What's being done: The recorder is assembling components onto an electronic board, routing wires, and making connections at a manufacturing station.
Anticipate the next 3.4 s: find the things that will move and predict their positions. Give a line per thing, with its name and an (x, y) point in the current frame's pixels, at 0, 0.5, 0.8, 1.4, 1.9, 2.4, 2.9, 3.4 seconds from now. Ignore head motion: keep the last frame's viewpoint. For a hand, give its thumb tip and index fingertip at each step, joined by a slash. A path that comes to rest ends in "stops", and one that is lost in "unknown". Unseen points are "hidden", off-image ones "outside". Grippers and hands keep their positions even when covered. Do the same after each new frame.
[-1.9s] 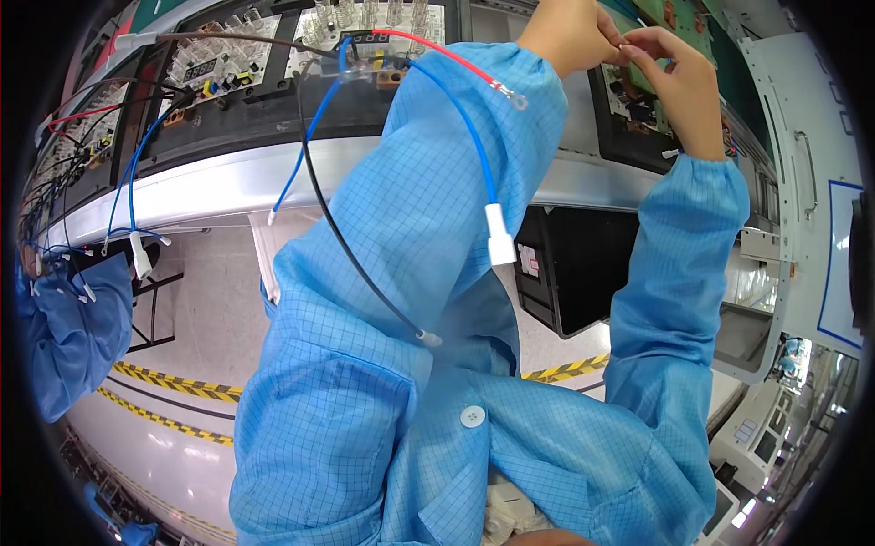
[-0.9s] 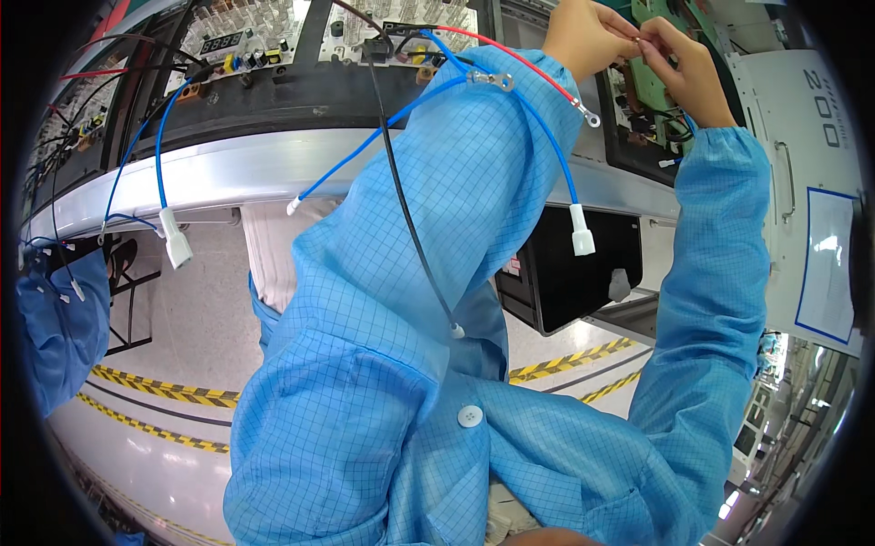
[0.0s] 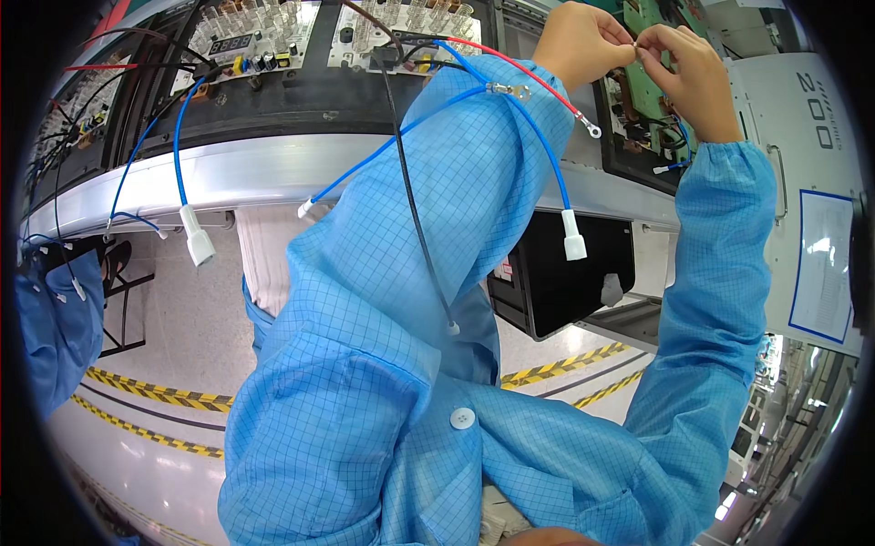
tiny electronic component: (636, 46) (638, 60) (627, 35) (634, 25) (619, 13) (611, 12) hidden hidden
left hand: (635, 49)/(623, 44) (636, 61)/(632, 60) (623, 42)/(618, 39) (633, 29)/(637, 45) (617, 16)/(621, 30) (613, 16)/(609, 24) (616, 86)/(607, 74) (518, 196)/(536, 170)
right hand: (645, 48)/(647, 42) (653, 63)/(653, 58) (640, 40)/(641, 36) (637, 26)/(639, 31) (622, 13)/(622, 23) (619, 7)/(620, 16) (626, 18)/(633, 23) (631, 55)/(630, 49)

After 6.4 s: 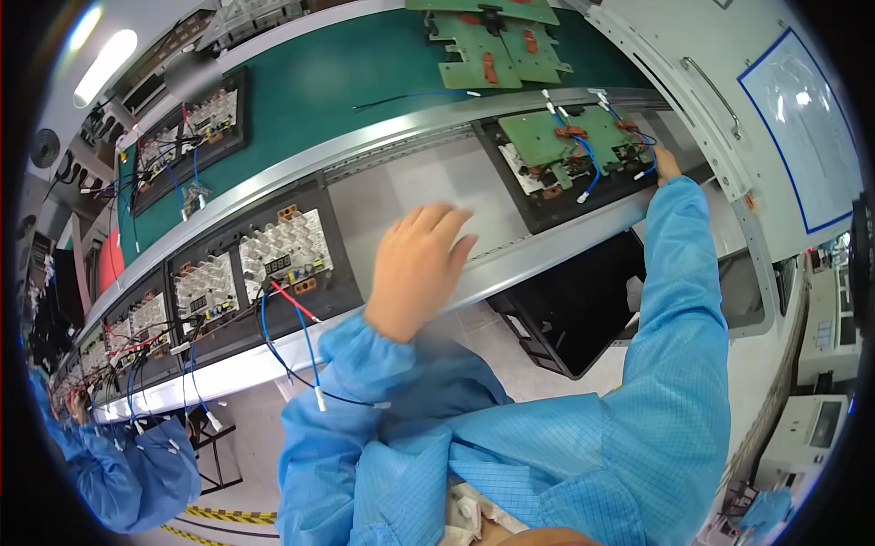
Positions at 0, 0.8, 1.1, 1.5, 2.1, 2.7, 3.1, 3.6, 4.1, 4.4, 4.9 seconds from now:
black pallet with green cover: (574, 153) (510, 168) (487, 161) (487, 161) (415, 159) (424, 139) (444, 136) (450, 123) (449, 113) (452, 112) (454, 107)
tiny electronic component: hidden hidden (546, 178) (448, 195) hidden hidden hidden hidden hidden hidden hidden
left hand: (469, 240)/(466, 217) (450, 144)/(437, 115) (535, 195)/(540, 179) (446, 199)/(441, 182) (363, 149)/(356, 146) (369, 146)/(363, 143) (379, 139)/(374, 135) (382, 126)/(377, 123) (378, 128)/(370, 122) stops
right hand: (648, 142)/(640, 146) (608, 136)/(599, 140) (556, 172)/(558, 166) (471, 181)/(468, 149) (420, 113)/(429, 118) (427, 99)/(436, 102) (441, 86)/(451, 89) (447, 71)/(456, 76) (446, 64)/(454, 68) (448, 61)/(457, 68) (451, 58)/(458, 65)

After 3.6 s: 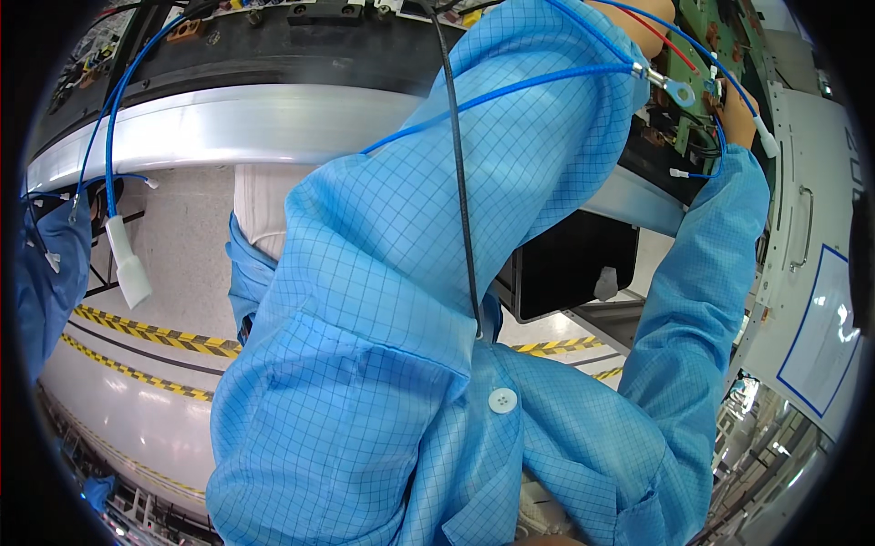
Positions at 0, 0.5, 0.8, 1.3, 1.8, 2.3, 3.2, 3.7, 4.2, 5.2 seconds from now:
black pallet with green cover: (675, 109) (684, 101) (689, 104) (696, 104) (683, 106) (688, 107) (694, 112) (694, 111) (693, 113) (698, 118)
left hand: (648, 37)/(644, 26) (648, 35)/(644, 17) (641, 33)/(637, 17) (641, 36)/(637, 22) (665, 42)/(661, 30) (665, 34)/(668, 28) (659, 34)/(660, 29) (677, 46)/(679, 32) (673, 47)/(671, 27) (670, 46)/(670, 30)
right hand: (721, 72)/(716, 81) (727, 66)/(722, 75) (732, 69)/(725, 79) (739, 72)/(729, 79) (737, 75)/(725, 82) (741, 74)/(732, 81) (745, 81)/(736, 91) (746, 81)/(736, 91) (727, 101)/(743, 94) (725, 107)/(744, 96)

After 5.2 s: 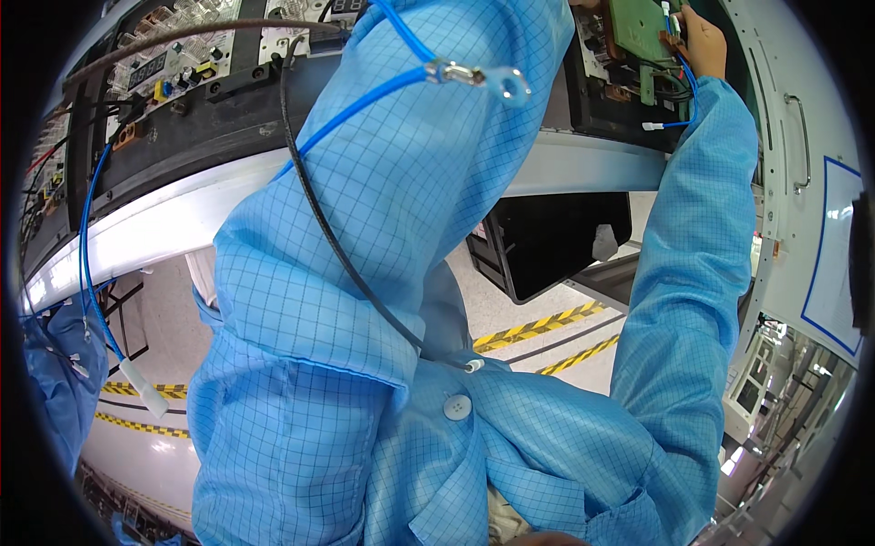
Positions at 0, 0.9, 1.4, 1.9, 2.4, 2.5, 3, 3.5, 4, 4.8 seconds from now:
black pallet with green cover: (634, 57) (646, 60) (647, 56) (663, 64) (669, 66) (668, 65) (650, 69) (654, 80) (658, 78) (641, 81)
left hand: outside outside outside outside outside outside outside (657, 133)/(675, 88) (666, 128)/(680, 87) (648, 123)/(655, 88)
right hand: (661, 38)/(679, 22) (692, 14)/(684, 22) (691, 11)/(683, 18) (703, 20)/(693, 28) (704, 23)/(696, 33) (703, 24)/(695, 34) (684, 15)/(674, 28) (682, 34)/(670, 45) (689, 41)/(680, 50) (674, 38)/(671, 53)

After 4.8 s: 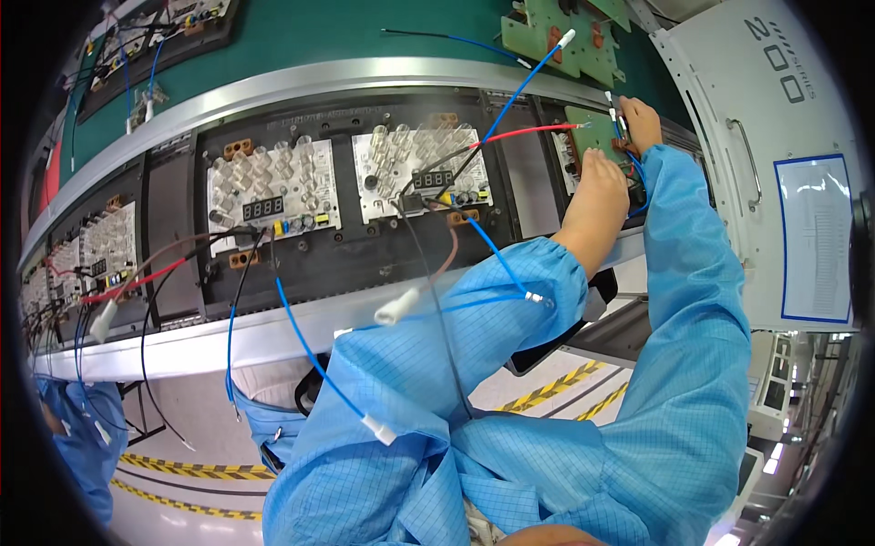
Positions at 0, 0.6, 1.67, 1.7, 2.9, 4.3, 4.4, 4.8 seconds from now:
black pallet with green cover: (596, 153) (597, 153) (607, 156) (606, 158) (650, 167) stops
black pallet with two white wired boards: (347, 194) (347, 194) (347, 194) (347, 194) (347, 194) (308, 187) (320, 175) (326, 200)
left hand: (607, 193)/(608, 159) (610, 185)/(610, 154) (400, 361)/(425, 328) (386, 358)/(410, 323) (284, 421)/(294, 406) (192, 362)/(198, 357) (205, 361)/(204, 353) (193, 360)/(199, 356)
right hand: (620, 96)/(620, 110) (625, 92)/(619, 93) (612, 88)/(612, 99) (614, 88)/(613, 99) (588, 163)/(579, 166) (485, 177)/(480, 133) (486, 177)/(483, 129) (603, 41)/(595, 16)

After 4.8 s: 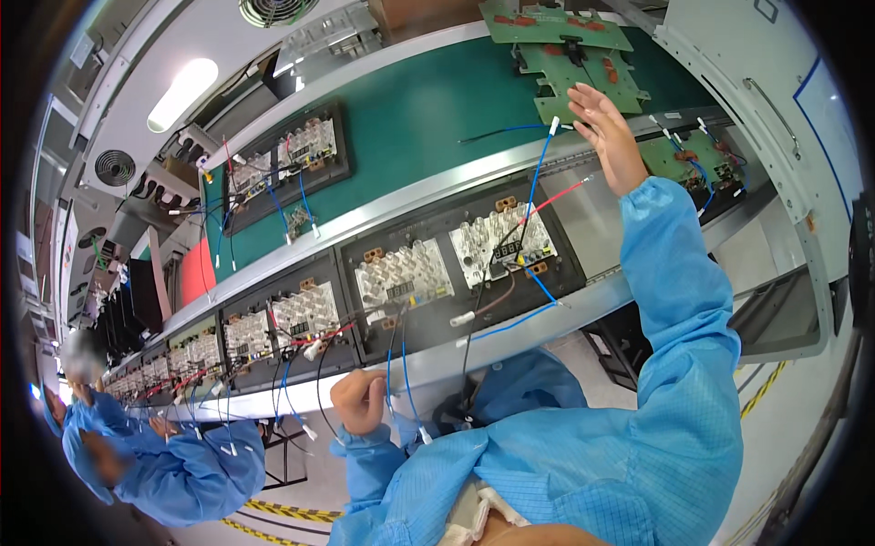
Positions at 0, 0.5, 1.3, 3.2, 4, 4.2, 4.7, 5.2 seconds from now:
green cover plate with brown latches: (554, 26) (554, 26) (554, 26) (521, 460) (454, 472) (576, 69) (476, 135) (461, 202)
left hand: (378, 378)/(382, 376) (369, 372)/(373, 372) (351, 373)/(356, 373) (390, 504)/(368, 440) (322, 474)/(315, 463) (220, 189)/(226, 154) (363, 172)/(357, 158) (347, 235)/(342, 221)
right hand: (587, 109)/(579, 86) (664, 213)/(653, 195) (676, 177)/(669, 158) (615, 413)/(605, 398) (656, 367)/(669, 317) (678, 116)/(689, 71) (581, 140)/(578, 108) (573, 187)/(557, 154)

